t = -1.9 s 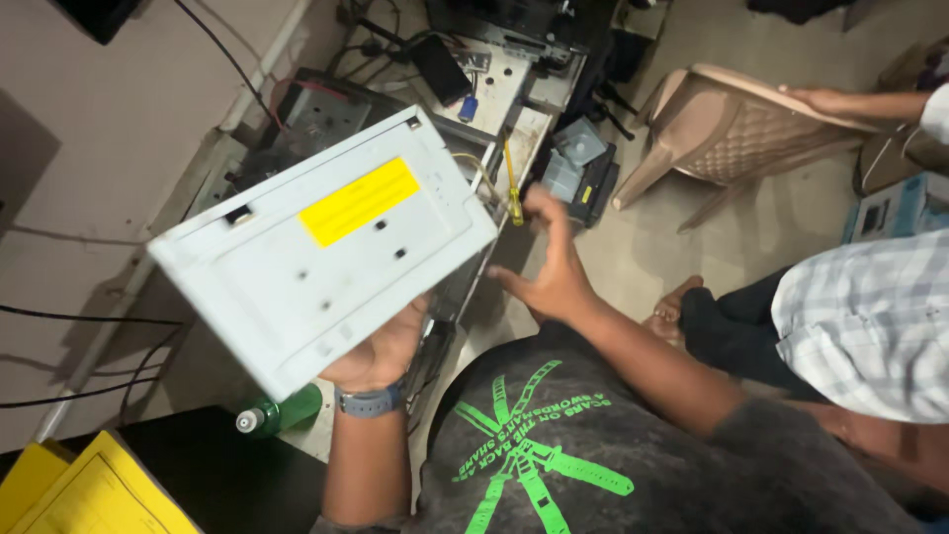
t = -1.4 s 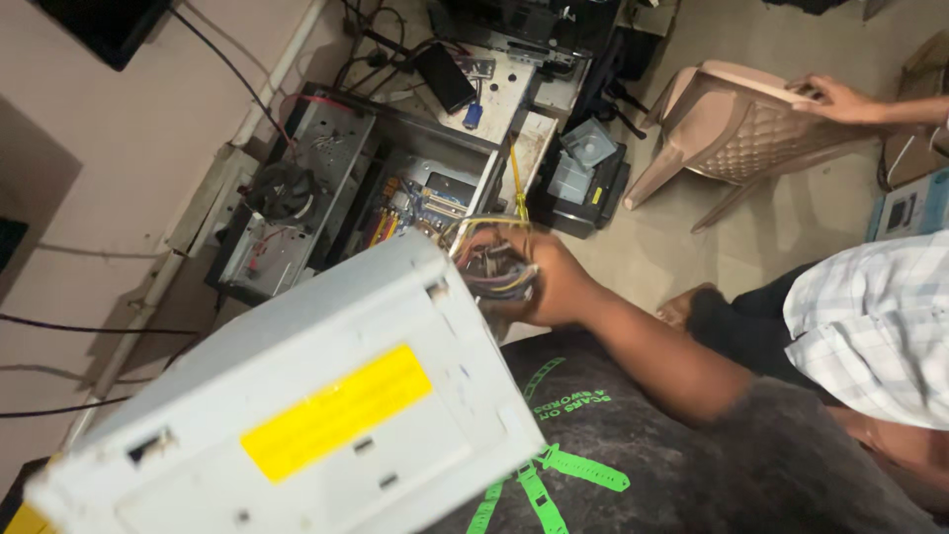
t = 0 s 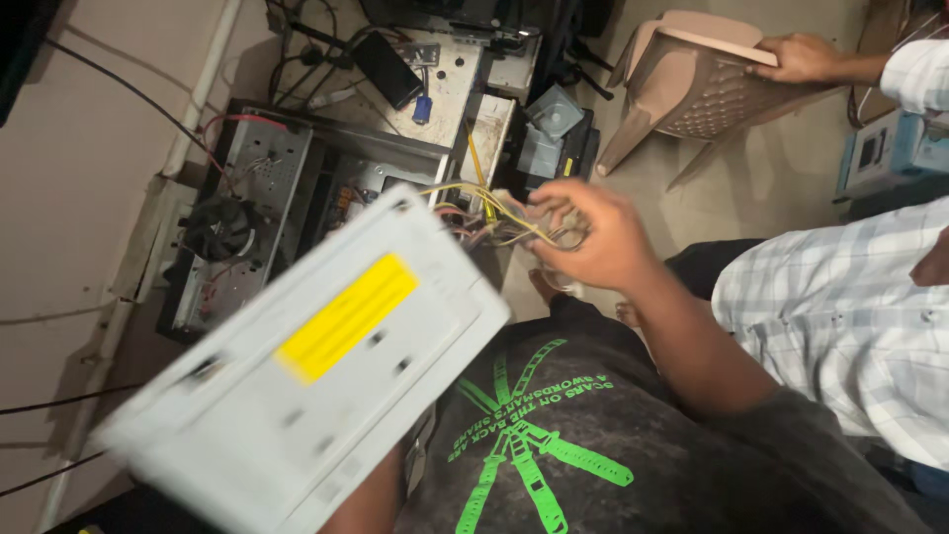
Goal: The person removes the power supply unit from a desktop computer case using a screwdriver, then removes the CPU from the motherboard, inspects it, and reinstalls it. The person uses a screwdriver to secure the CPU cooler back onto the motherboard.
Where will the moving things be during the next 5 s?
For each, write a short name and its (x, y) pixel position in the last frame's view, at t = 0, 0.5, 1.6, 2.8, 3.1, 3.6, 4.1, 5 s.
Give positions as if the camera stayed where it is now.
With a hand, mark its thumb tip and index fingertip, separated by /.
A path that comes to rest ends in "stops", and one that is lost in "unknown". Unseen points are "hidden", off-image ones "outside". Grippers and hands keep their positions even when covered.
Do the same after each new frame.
grey power supply unit with cables: (304, 371) (462, 269) (494, 246) (514, 248) (511, 252) (467, 263) (451, 289) (458, 272)
left hand: (265, 347)/(340, 255) (379, 337)/(412, 258) (468, 301)/(418, 255) (533, 316)/(436, 247) (518, 301)/(446, 242) (480, 308)/(409, 274) (460, 334)/(397, 302) (440, 328)/(386, 274)
right hand: (532, 244)/(536, 195) (517, 274)/(505, 242) (578, 240)/(514, 213) (582, 232)/(527, 208) (576, 237)/(527, 214) (535, 280)/(553, 196) (458, 186)/(446, 193) (530, 283)/(498, 214)

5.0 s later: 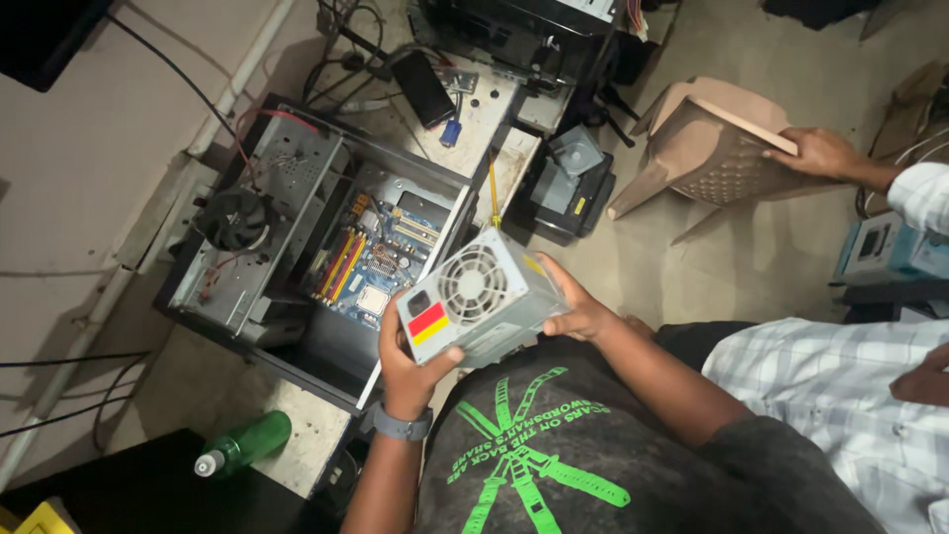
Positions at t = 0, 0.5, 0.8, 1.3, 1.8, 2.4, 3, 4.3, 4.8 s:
grey power supply unit with cables: (482, 301) (500, 289) (496, 277) (454, 239) (545, 140) outside outside outside outside
left hand: (460, 349)/(416, 289) (491, 349)/(431, 271) (487, 354)/(431, 284) (358, 351)/(339, 344) (360, 350)/(337, 339) (345, 353)/(323, 344) (352, 350)/(334, 343) (365, 345)/(348, 339) (413, 335)/(386, 320)
right hand: (548, 326)/(526, 255) (579, 314)/(538, 245) (581, 292)/(535, 245) (530, 261)/(537, 201) (597, 174)/(634, 127) outside outside (545, 194)/(554, 167) (497, 224)/(487, 197)

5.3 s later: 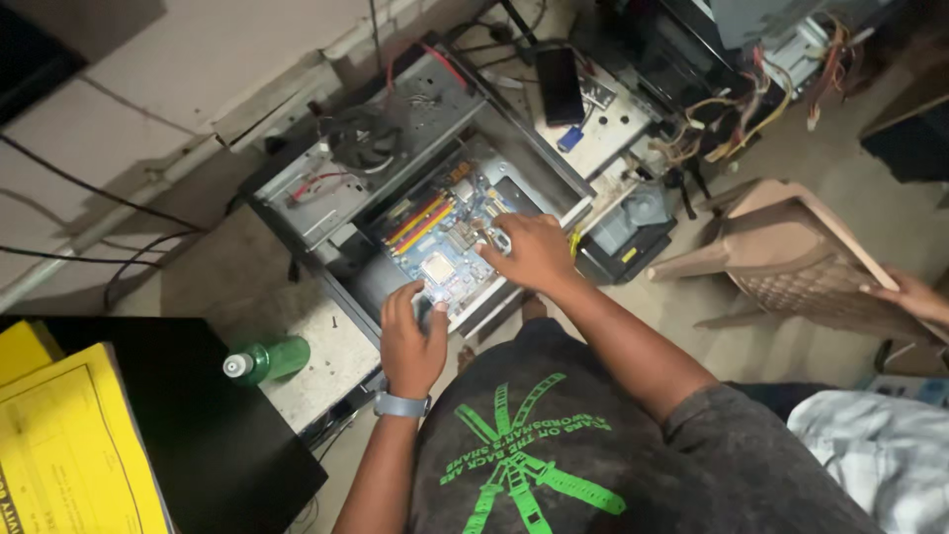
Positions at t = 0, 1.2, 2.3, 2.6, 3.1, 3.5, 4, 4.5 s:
left hand: (439, 307)/(420, 285) (433, 312)/(419, 294) (399, 333)/(385, 316) (400, 331)/(392, 317) (404, 297)/(401, 285) stops
right hand: (481, 251)/(494, 230) (529, 212)/(533, 223) (509, 270)/(508, 260) (510, 271)/(515, 268) (463, 283)/(468, 275) (452, 288)/(447, 277) (450, 277)/(448, 269) (451, 284)/(443, 269)

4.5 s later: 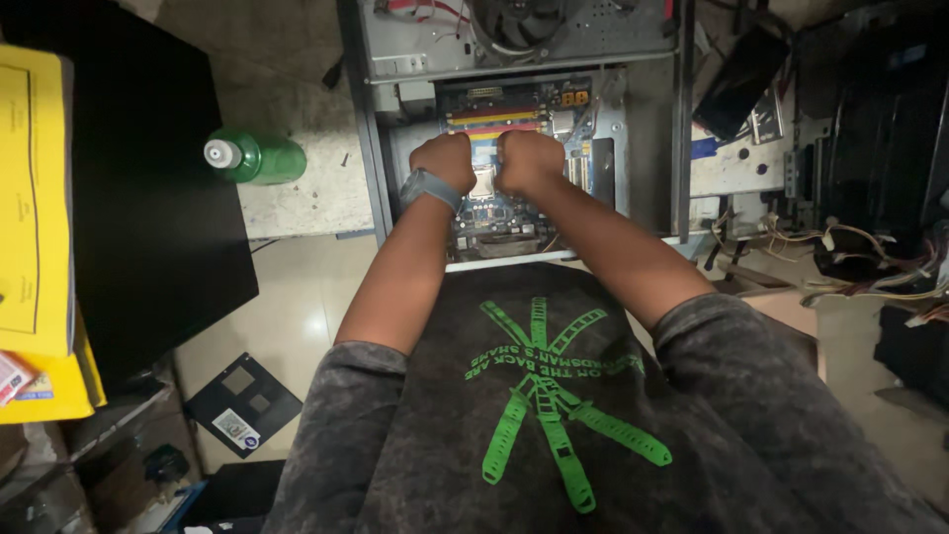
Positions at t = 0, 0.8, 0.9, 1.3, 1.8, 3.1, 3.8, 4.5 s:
left hand: (457, 168)/(460, 152) (460, 169)/(462, 153) (460, 169)/(462, 159) (460, 172)/(465, 166) (463, 171)/(473, 156) (456, 181)/(461, 176) (464, 183)/(462, 166) (473, 186)/(466, 168)
right hand: (509, 182)/(507, 162) (500, 170)/(503, 155) (499, 150)/(499, 144) (511, 141)/(518, 140) (526, 166)/(534, 157) (591, 182)/(597, 184) stops

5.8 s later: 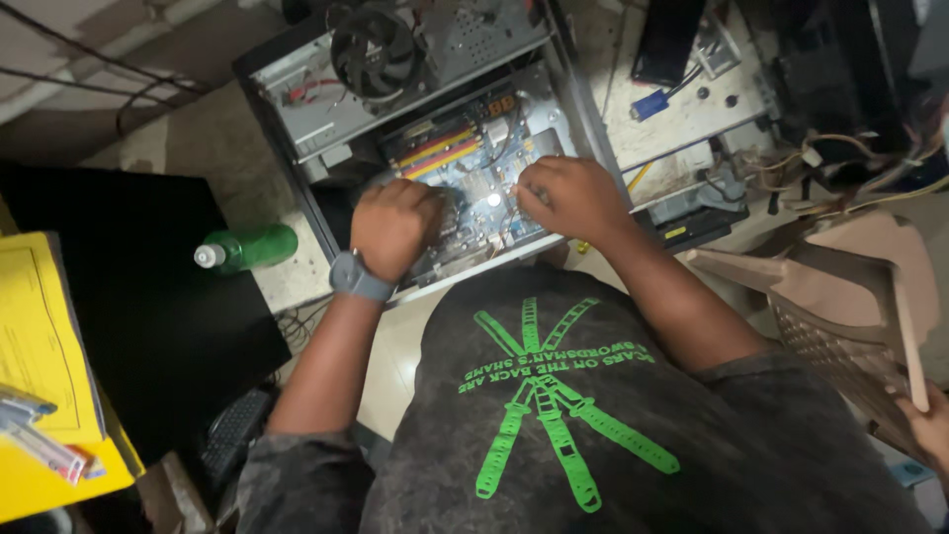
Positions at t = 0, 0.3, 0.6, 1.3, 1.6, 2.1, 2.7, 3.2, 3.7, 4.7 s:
square CPU chip: hidden (512, 205) (550, 213) (511, 244) (510, 237) (491, 202) (471, 233) (469, 271) (471, 297) (475, 302)
left hand: (432, 216)/(438, 206) (490, 248)/(499, 229) (522, 249)/(539, 227) (516, 277)/(533, 220) (508, 266)/(524, 217) (467, 208)/(511, 184) (448, 216)/(502, 226) (449, 253)/(505, 259) (442, 300)/(503, 281) (460, 326)/(496, 278)
right hand: (521, 193)/(528, 188) (557, 197)/(520, 170) (581, 215)/(528, 183) (534, 244)/(499, 198) (561, 235)/(505, 201) (573, 223)/(518, 213) (516, 253)/(541, 211) (460, 301)/(497, 247) (471, 326)/(497, 260) (485, 330)/(498, 262)

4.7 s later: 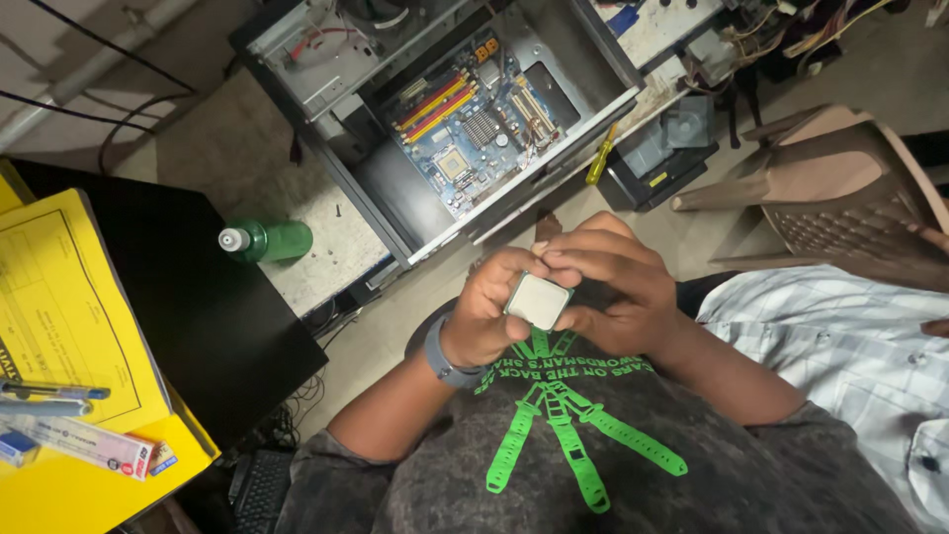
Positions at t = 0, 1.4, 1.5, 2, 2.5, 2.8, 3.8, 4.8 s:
square CPU chip: (538, 301) (501, 244) (500, 245) (535, 203) (533, 241) (534, 272) (521, 322) (496, 337)
left hand: (518, 324)/(543, 270) (496, 260)/(481, 221) (498, 262)/(483, 223) (529, 222)/(527, 181) (542, 268)/(522, 214) (546, 310)/(520, 244) (534, 375)/(505, 284) (519, 380)/(474, 302)
right hand: (552, 327)/(554, 257) (532, 273)/(535, 227) (529, 276)/(532, 229) (542, 232)/(553, 182) (543, 262)/(562, 209) (544, 300)/(560, 230) (532, 359)/(554, 277) (509, 379)/(516, 298)

